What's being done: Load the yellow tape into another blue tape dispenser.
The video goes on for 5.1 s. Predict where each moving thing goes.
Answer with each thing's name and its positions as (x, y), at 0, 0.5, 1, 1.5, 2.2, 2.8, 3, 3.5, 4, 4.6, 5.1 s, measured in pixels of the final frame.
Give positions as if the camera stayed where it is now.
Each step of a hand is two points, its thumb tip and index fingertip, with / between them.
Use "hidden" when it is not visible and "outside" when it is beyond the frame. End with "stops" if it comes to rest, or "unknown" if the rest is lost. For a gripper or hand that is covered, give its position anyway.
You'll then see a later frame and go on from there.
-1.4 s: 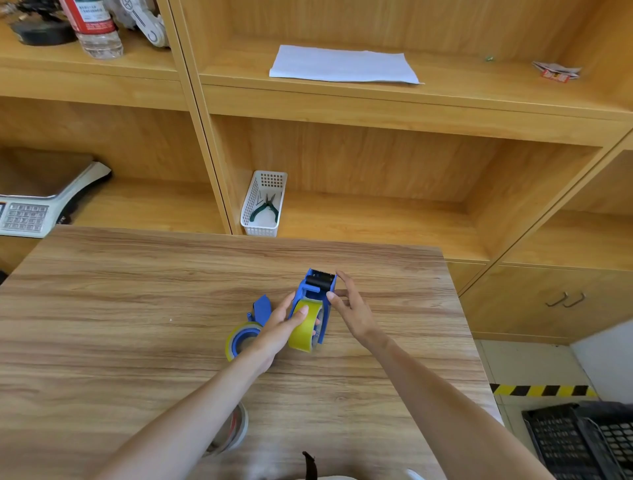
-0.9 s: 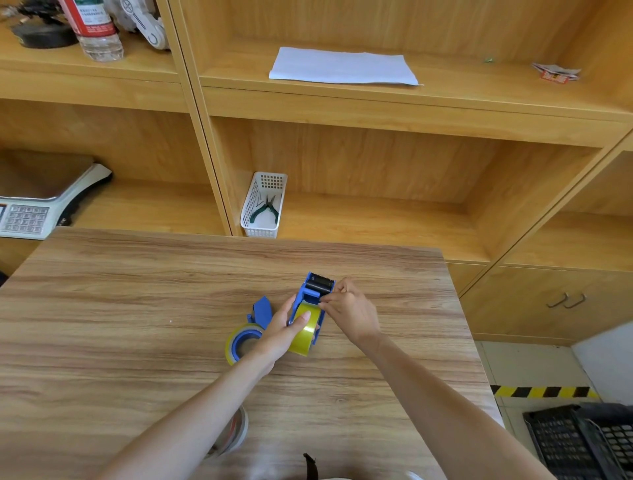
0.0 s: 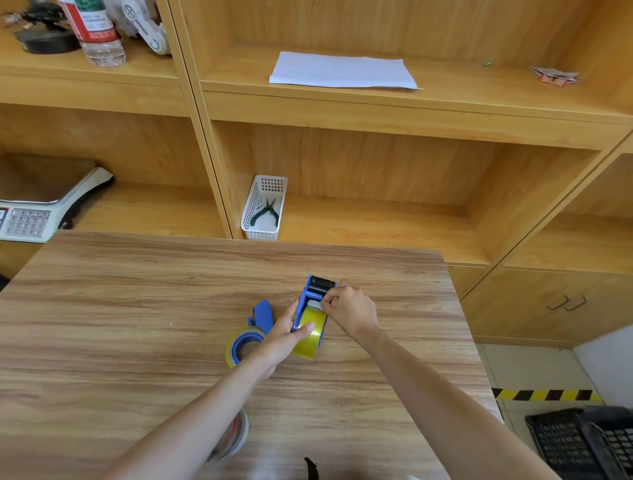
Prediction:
blue tape dispenser with yellow tape roll: (313, 319) (313, 317) (311, 318) (316, 322) (324, 324) (325, 328) (326, 331) (330, 329) stops
left hand: (315, 320)/(300, 295) (325, 331)/(302, 297) (313, 302)/(298, 290) (322, 331)/(304, 299) (327, 343)/(317, 304) (323, 333)/(322, 307) (325, 337)/(321, 309) (328, 332)/(326, 307) (326, 324)/(324, 302) (326, 323)/(323, 299) (327, 340)/(323, 298)
right hand: (325, 299)/(326, 306) (328, 289)/(328, 297) (333, 291)/(330, 283) (340, 295)/(336, 278) (346, 287)/(346, 274) (353, 283)/(350, 273) (358, 282)/(354, 269) (363, 279)/(359, 266) (362, 273)/(358, 259) (364, 274)/(362, 258) (367, 272)/(365, 257)

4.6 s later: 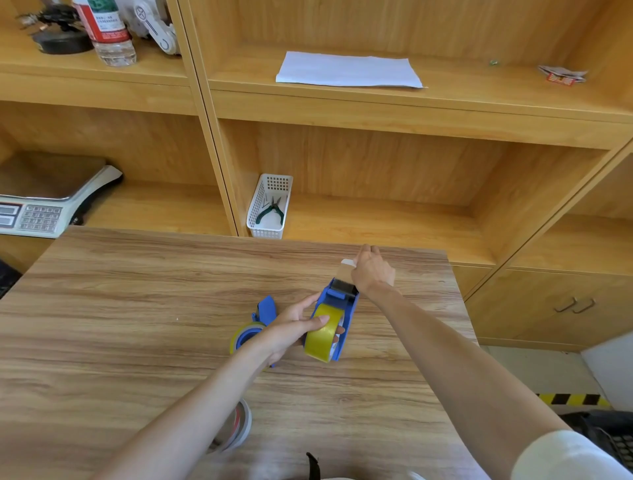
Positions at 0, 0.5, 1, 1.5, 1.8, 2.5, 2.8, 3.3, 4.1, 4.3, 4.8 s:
blue tape dispenser with yellow tape roll: (330, 322) (332, 322) (329, 328) (326, 322) (323, 315) (325, 314) (324, 312) (324, 314) (317, 348) stops
left hand: (329, 319)/(326, 295) (330, 336)/(326, 294) (335, 340)/(326, 298) (317, 299)/(314, 293) (307, 285)/(312, 293) (307, 286)/(315, 305) (303, 286)/(313, 305) (317, 324)/(311, 295) (296, 346)/(297, 329) (295, 345)/(297, 327) (301, 338)/(301, 321)
right hand: (368, 271)/(366, 256) (371, 269)/(369, 255) (369, 279)/(368, 282) (344, 303)/(339, 308) (341, 292)/(337, 293) (343, 289)/(339, 287) (335, 267)/(330, 283) (320, 307)/(331, 291) (321, 335)/(332, 311) stops

